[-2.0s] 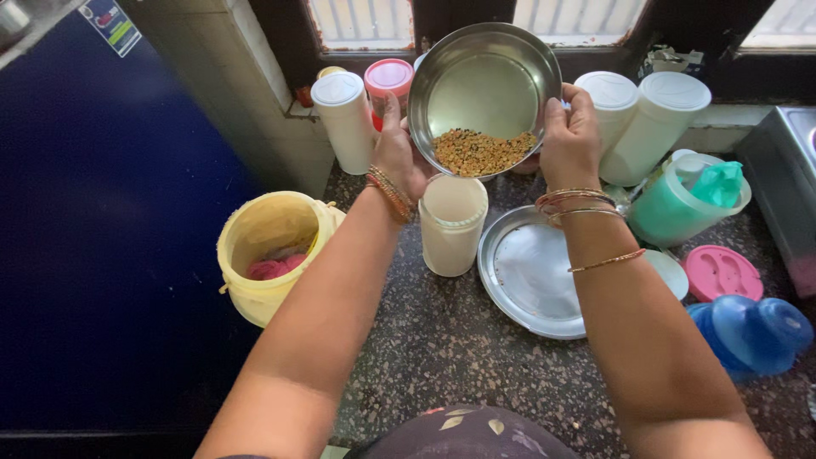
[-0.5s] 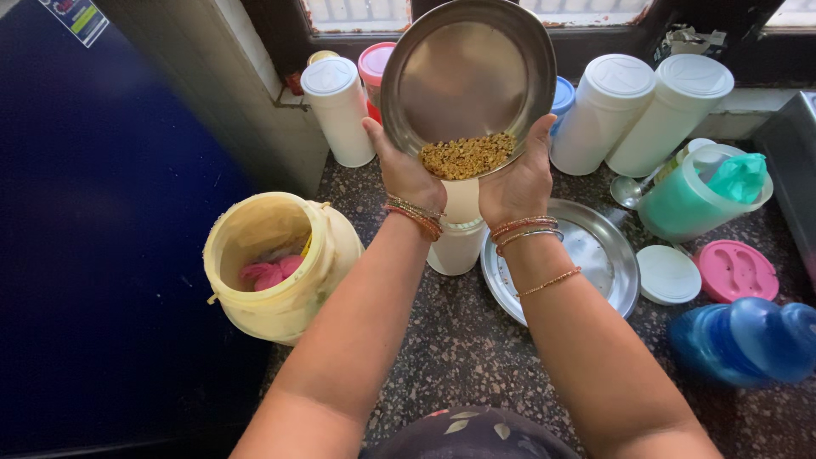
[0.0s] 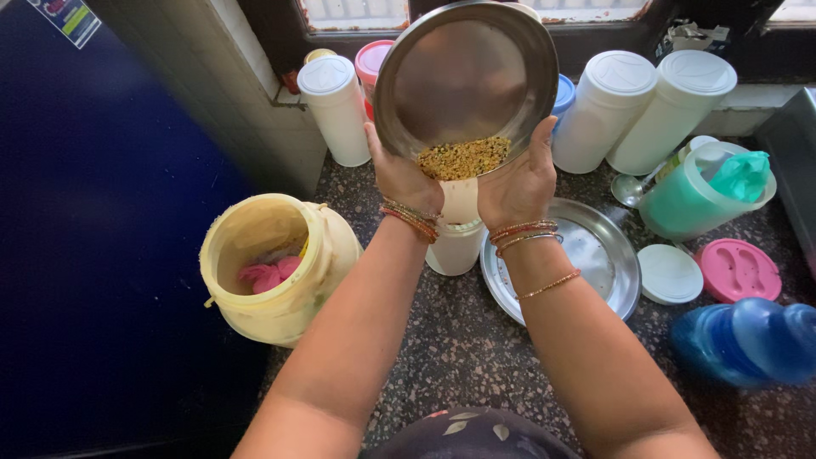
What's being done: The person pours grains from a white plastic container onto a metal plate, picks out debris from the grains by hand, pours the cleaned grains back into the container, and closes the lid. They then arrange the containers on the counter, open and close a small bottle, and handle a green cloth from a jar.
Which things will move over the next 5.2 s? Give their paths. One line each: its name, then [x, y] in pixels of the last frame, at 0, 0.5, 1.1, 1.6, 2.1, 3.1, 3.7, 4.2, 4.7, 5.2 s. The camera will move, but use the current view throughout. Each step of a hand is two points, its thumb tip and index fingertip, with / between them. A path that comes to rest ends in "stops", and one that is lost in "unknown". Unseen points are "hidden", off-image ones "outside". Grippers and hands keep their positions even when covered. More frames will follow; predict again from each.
small steel plate with raised rim: [465, 89] [465, 91] [466, 93] [467, 101] [467, 113] [461, 106] [465, 105] [461, 91] [594, 91] [557, 241]
left hand: [366, 124]/[399, 96] [367, 123]/[396, 101] [369, 123]/[390, 100] [379, 125]/[387, 103] [376, 127]/[387, 106] [360, 133]/[382, 107] [360, 137]/[389, 111] [362, 139]/[394, 108] [398, 115]/[456, 115] [448, 118]/[485, 138]
right hand: [554, 117]/[509, 85] [553, 120]/[517, 86] [559, 122]/[522, 87] [565, 125]/[524, 85] [573, 132]/[525, 89] [466, 151]/[498, 112] [460, 153]/[524, 99] [499, 127]/[506, 108] [620, 156]/[611, 146] [620, 233]/[622, 227]

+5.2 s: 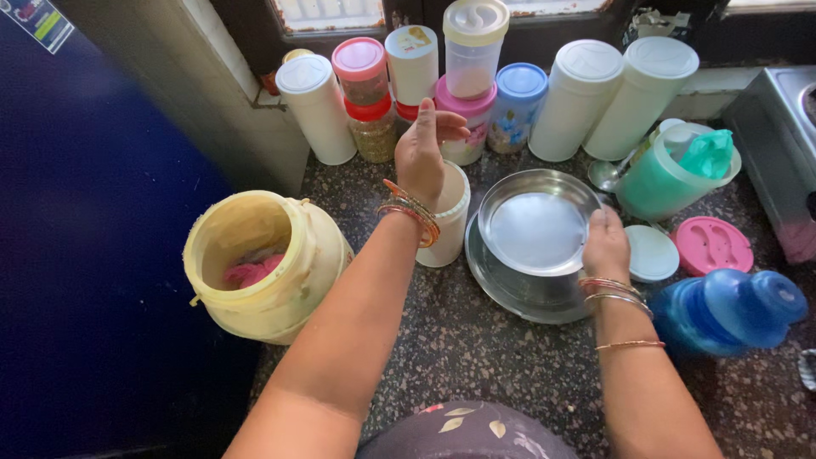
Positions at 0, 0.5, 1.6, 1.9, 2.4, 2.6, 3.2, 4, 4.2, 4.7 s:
small steel plate with raised rim: [539, 224] [531, 240] stops
tall white plastic container: [446, 222] [446, 222] [446, 222] [446, 222] [446, 222] [446, 222] [446, 222] [392, 184] [355, 196] [355, 196]
large pale yellow plastic jar: [268, 266] [268, 266] [268, 266] [268, 266] [268, 266] [276, 269] [289, 215] [277, 216] [275, 216] [286, 226]
left hand: [423, 106]/[460, 124] [461, 116]/[473, 135] [564, 167]/[573, 166] [507, 142]/[511, 82] [293, 190]/[301, 151] [257, 195]/[274, 185] [281, 147]/[287, 141] [333, 172]/[330, 158] [320, 166]/[329, 158] [325, 172]/[335, 161]
right hand: [599, 213]/[601, 208] [578, 230]/[588, 220] [542, 196]/[544, 182] [518, 207]/[533, 182] [476, 209]/[487, 178] [456, 213]/[468, 176] [419, 229]/[433, 197] [440, 200]/[444, 157] [445, 198]/[447, 151] [363, 242]/[348, 228]

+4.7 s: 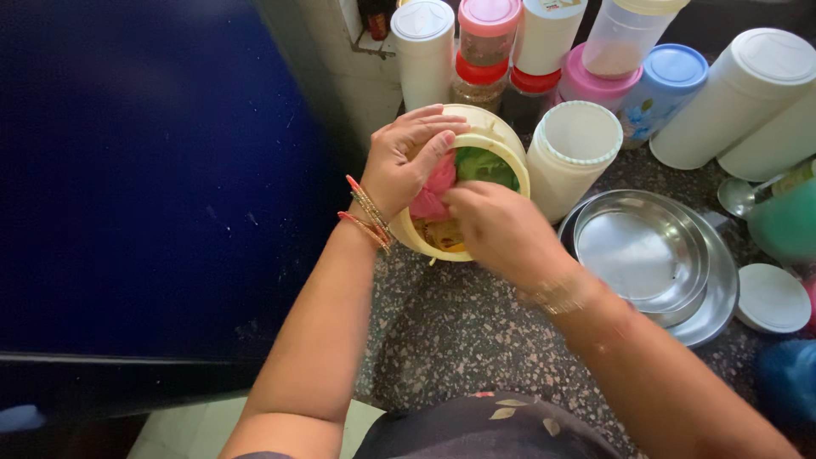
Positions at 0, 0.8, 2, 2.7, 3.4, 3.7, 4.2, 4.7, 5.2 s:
large pale yellow plastic jar: [462, 184] [453, 185] [465, 173] [474, 179] [478, 181] [481, 180] [478, 182] [486, 182] [510, 195]
small knotted bluish plastic bag: hidden hidden hidden hidden [459, 159] [458, 170] [494, 179] [495, 178] [480, 246]
left hand: [450, 134]/[462, 124] [428, 135]/[443, 125] [429, 122]/[442, 114] [432, 123]/[443, 115] [448, 130]/[449, 116] [442, 125]/[444, 113] [444, 126]/[447, 115] [435, 133]/[439, 120] [472, 153]/[472, 134]
right hand: [468, 217]/[454, 200] [419, 218]/[416, 205] [452, 170]/[456, 159] [444, 191]/[459, 186] [469, 129]/[449, 122] [472, 140]/[456, 139] [539, 147]/[518, 150] [516, 157]/[510, 160] [432, 166]/[437, 155]

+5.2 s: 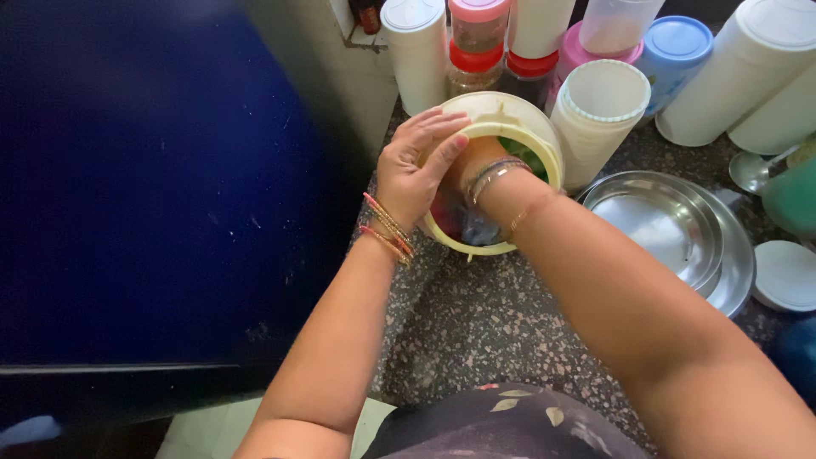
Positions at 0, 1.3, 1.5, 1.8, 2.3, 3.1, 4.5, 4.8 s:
large pale yellow plastic jar: [491, 172] [486, 172] [485, 170] [486, 166] [493, 170] [486, 169] [416, 141] [416, 141]
dark green plastic bag: [525, 156] [525, 156] [525, 156] [525, 156] [508, 161] [488, 150] [416, 116] [416, 116]
left hand: [463, 141]/[463, 122] [460, 132]/[460, 117] [458, 133]/[458, 117] [455, 127]/[453, 110] [484, 141]/[477, 125] [458, 135]/[453, 121] [494, 171]/[512, 169] [518, 180]/[539, 203]
right hand: [426, 158]/[432, 146] [473, 205]/[471, 194] [464, 165]/[463, 145] [476, 164]/[459, 133] [548, 176]/[543, 157] [457, 212]/[449, 208] [539, 238]/[541, 204] [573, 257]/[581, 245]

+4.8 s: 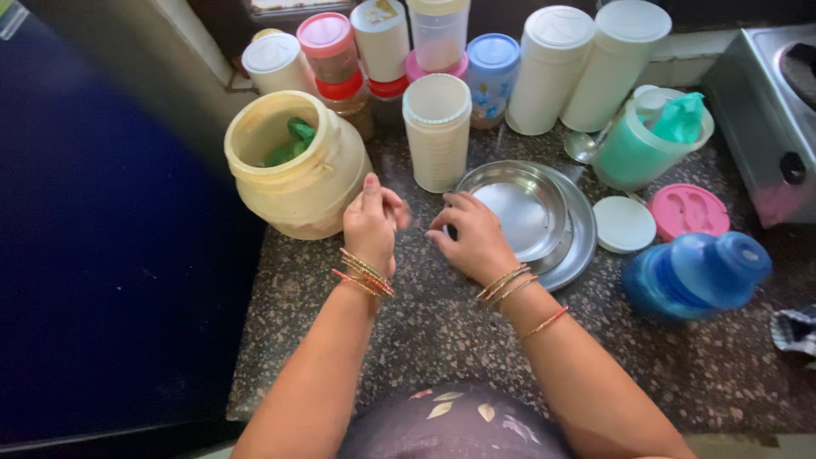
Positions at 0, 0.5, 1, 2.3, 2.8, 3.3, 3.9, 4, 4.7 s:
tall white plastic container: [436, 135] [436, 135] [436, 135] [436, 135] [432, 130] [427, 151] [419, 131] [420, 133] [427, 152]
round white lid: [624, 224] [614, 215] [604, 205] [469, 168] [427, 67] [409, 78] [401, 76] [398, 83] [409, 97]
left hand: [369, 178]/[396, 195] [440, 226]/[385, 183] [412, 217]/[391, 196] [480, 232]/[461, 165] [443, 137]/[369, 56] [443, 119]/[432, 72] [431, 104]/[424, 73] [420, 98]/[414, 71] [449, 136]/[407, 85]
right hand: [434, 236]/[439, 224] [595, 216]/[610, 179] [586, 222]/[625, 182] [476, 144]/[459, 130] [402, 91]/[413, 42] [388, 109]/[386, 67] [376, 95]/[411, 53] [372, 105]/[417, 63] [395, 123]/[375, 76]

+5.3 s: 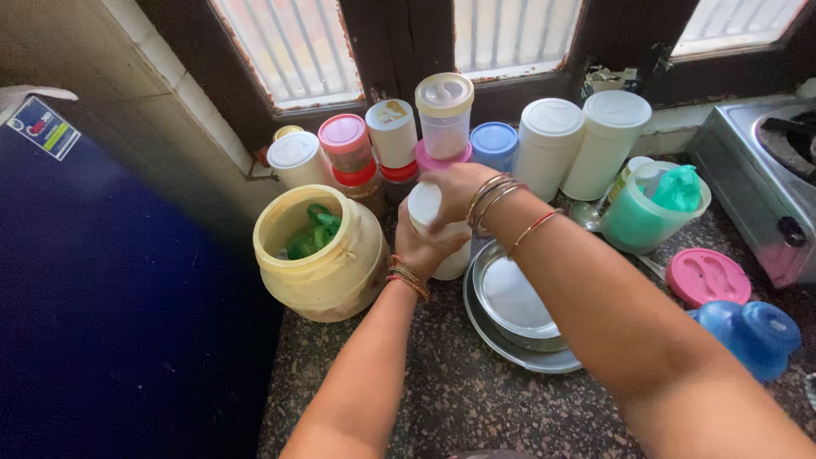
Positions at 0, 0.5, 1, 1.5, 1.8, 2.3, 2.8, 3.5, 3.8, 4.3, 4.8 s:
tall white plastic container: [445, 247] [446, 248] [452, 252] [448, 249] [446, 248] [442, 246] [518, 187] [747, 81] [699, 109] [663, 126] [660, 132]
round white lid: [431, 204] [435, 210] [432, 207] [427, 205] [425, 208] [438, 210] [527, 135] [798, 18] [734, 61] [679, 91] [676, 103]
left hand: [469, 237]/[423, 191] [470, 240]/[440, 194] [472, 238]/[431, 190] [429, 206]/[446, 193] [430, 214]/[438, 196] [461, 276]/[425, 230] [502, 236]/[464, 191] [524, 208]/[524, 200] [505, 210]/[506, 203] [501, 216]/[502, 209] [500, 220]/[500, 214]
right hand: [432, 231]/[425, 186] [423, 206]/[453, 191] [418, 236]/[405, 189] [404, 214]/[434, 190] [401, 220]/[433, 192] [435, 255]/[423, 182] [505, 192]/[519, 97] [733, 70]/outside [687, 105]/[748, 33] [651, 125]/[681, 66] [653, 138]/[672, 79]

